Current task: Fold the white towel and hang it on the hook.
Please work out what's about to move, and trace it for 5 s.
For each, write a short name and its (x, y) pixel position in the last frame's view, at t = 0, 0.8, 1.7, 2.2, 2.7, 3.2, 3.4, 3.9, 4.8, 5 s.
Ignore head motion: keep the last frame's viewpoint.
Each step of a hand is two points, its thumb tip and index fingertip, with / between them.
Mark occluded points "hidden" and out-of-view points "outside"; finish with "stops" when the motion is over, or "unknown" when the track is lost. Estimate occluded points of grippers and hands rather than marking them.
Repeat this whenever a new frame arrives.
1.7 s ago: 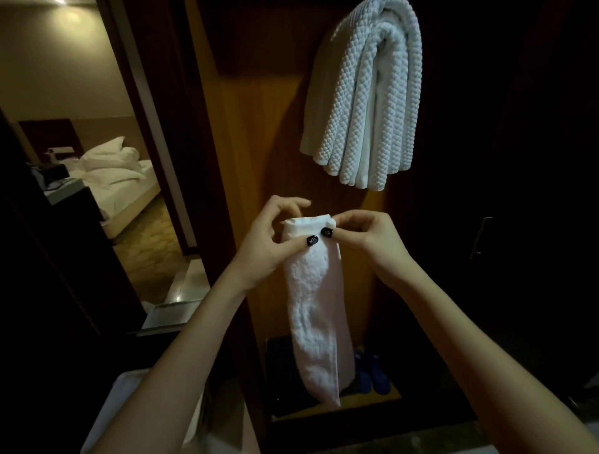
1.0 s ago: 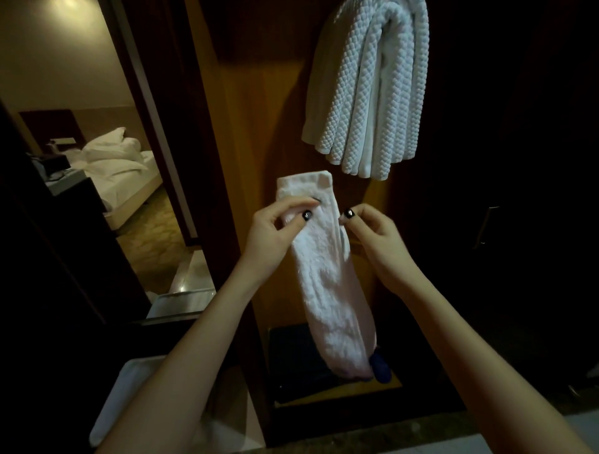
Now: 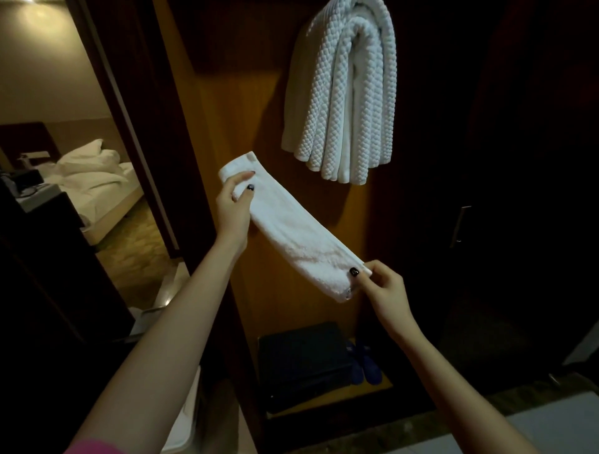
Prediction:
small white washcloth: (294, 232) (286, 242) (318, 228) (346, 125) (349, 11) outside outside outside outside outside
left hand: (252, 188)/(256, 172) (254, 182)/(253, 159) (262, 201)/(248, 186) (284, 115)/(276, 108) outside/(281, 2) outside outside (305, 36)/(297, 16) (325, 41)/(316, 15) (319, 88)/(308, 64)
right hand: (353, 268)/(353, 280) (331, 298)/(335, 309) (382, 252)/(387, 243) (421, 115)/(414, 98) outside outside outside (376, 32)/(365, 30) (383, 43)/(391, 23) (363, 90)/(368, 64)

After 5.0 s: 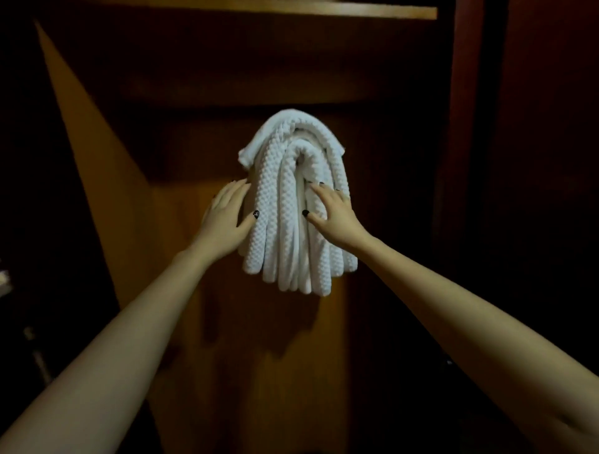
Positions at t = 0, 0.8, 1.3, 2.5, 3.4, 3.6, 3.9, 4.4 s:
left hand: (255, 211)/(247, 184) outside unknown
right hand: (305, 210)/(311, 183) outside outside outside outside outside outside outside

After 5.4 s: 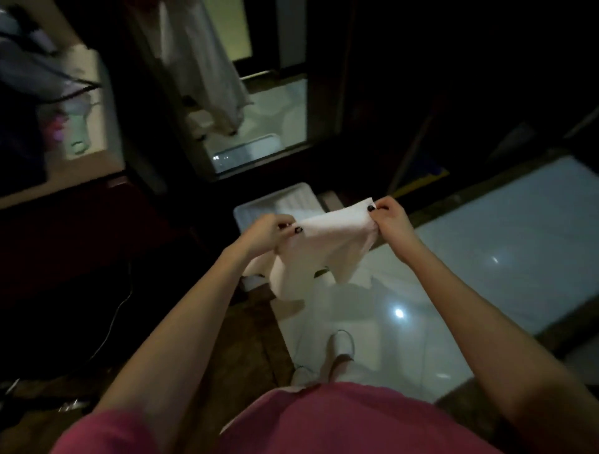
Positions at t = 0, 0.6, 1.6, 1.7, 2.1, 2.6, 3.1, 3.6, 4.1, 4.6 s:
long white hand towel with logo: (320, 247) (511, 258) outside outside outside outside outside outside outside outside
left hand: (297, 228)/(293, 238) (526, 194)/(518, 200) outside outside outside outside outside outside outside outside
right hand: (370, 207)/(370, 209) outside/(598, 223) outside outside outside outside outside outside outside outside

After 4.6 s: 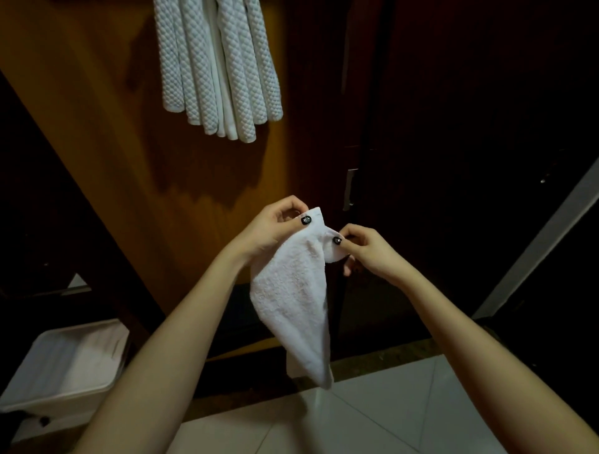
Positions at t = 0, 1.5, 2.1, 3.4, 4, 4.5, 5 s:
long white hand towel with logo: (298, 295) (264, 317) (294, 294) (294, 310) (302, 321) (275, 314) (289, 318)
left hand: (313, 219)/(311, 219) (287, 237)/(285, 239) (263, 280)/(268, 275) (254, 286)/(292, 267) (288, 268)/(284, 235) (282, 254)/(276, 230) (271, 255)/(277, 236)
right hand: (335, 240)/(335, 247) (288, 238)/(282, 236) (305, 208)/(296, 208) (335, 223)/(330, 222) (301, 257)/(294, 252) (295, 248)/(290, 243) (291, 253)/(288, 246)

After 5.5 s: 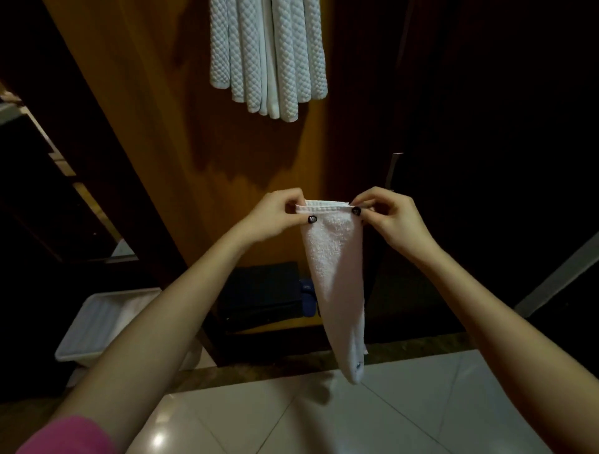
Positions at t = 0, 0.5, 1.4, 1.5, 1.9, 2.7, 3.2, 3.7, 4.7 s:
long white hand towel with logo: (338, 281) (309, 265) (363, 225) (366, 225) (367, 227) (355, 258) (343, 227) (341, 223) outside
left hand: (312, 219)/(305, 216) (312, 174)/(302, 164) (344, 118)/(352, 115) (348, 114)/(355, 112) (349, 102)/(357, 93) (332, 185)/(332, 155) (320, 124)/(319, 103) (297, 99)/(300, 76) outside
right hand: (359, 211)/(350, 206) (360, 180)/(361, 175) (377, 216)/(394, 177) (381, 212)/(397, 178) (387, 205)/(382, 207) (363, 192)/(371, 203) (355, 207)/(360, 202) (352, 215)/(343, 200) outside

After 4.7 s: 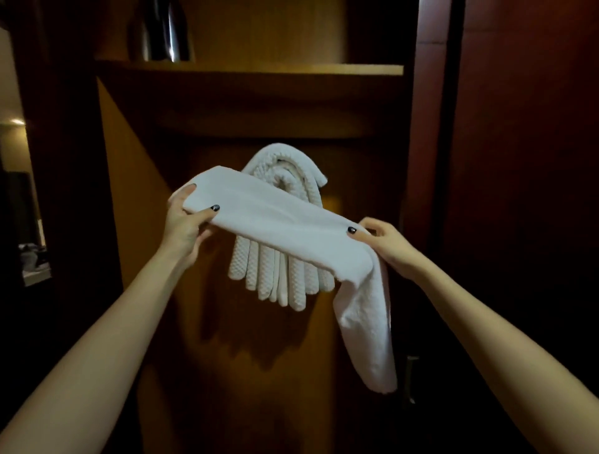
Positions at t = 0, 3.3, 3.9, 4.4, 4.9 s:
long white hand towel with logo: (323, 240) (333, 218) (330, 216) (330, 208) (328, 204)
left hand: (216, 209)/(197, 184) (225, 196)/(233, 200) (313, 223)/(321, 215) (337, 208)/(321, 215) (332, 213)/(329, 219)
right hand: (348, 231)/(351, 238) (336, 190)/(328, 196) (346, 230)/(349, 232) (346, 234)/(342, 231) (336, 239)/(340, 227)

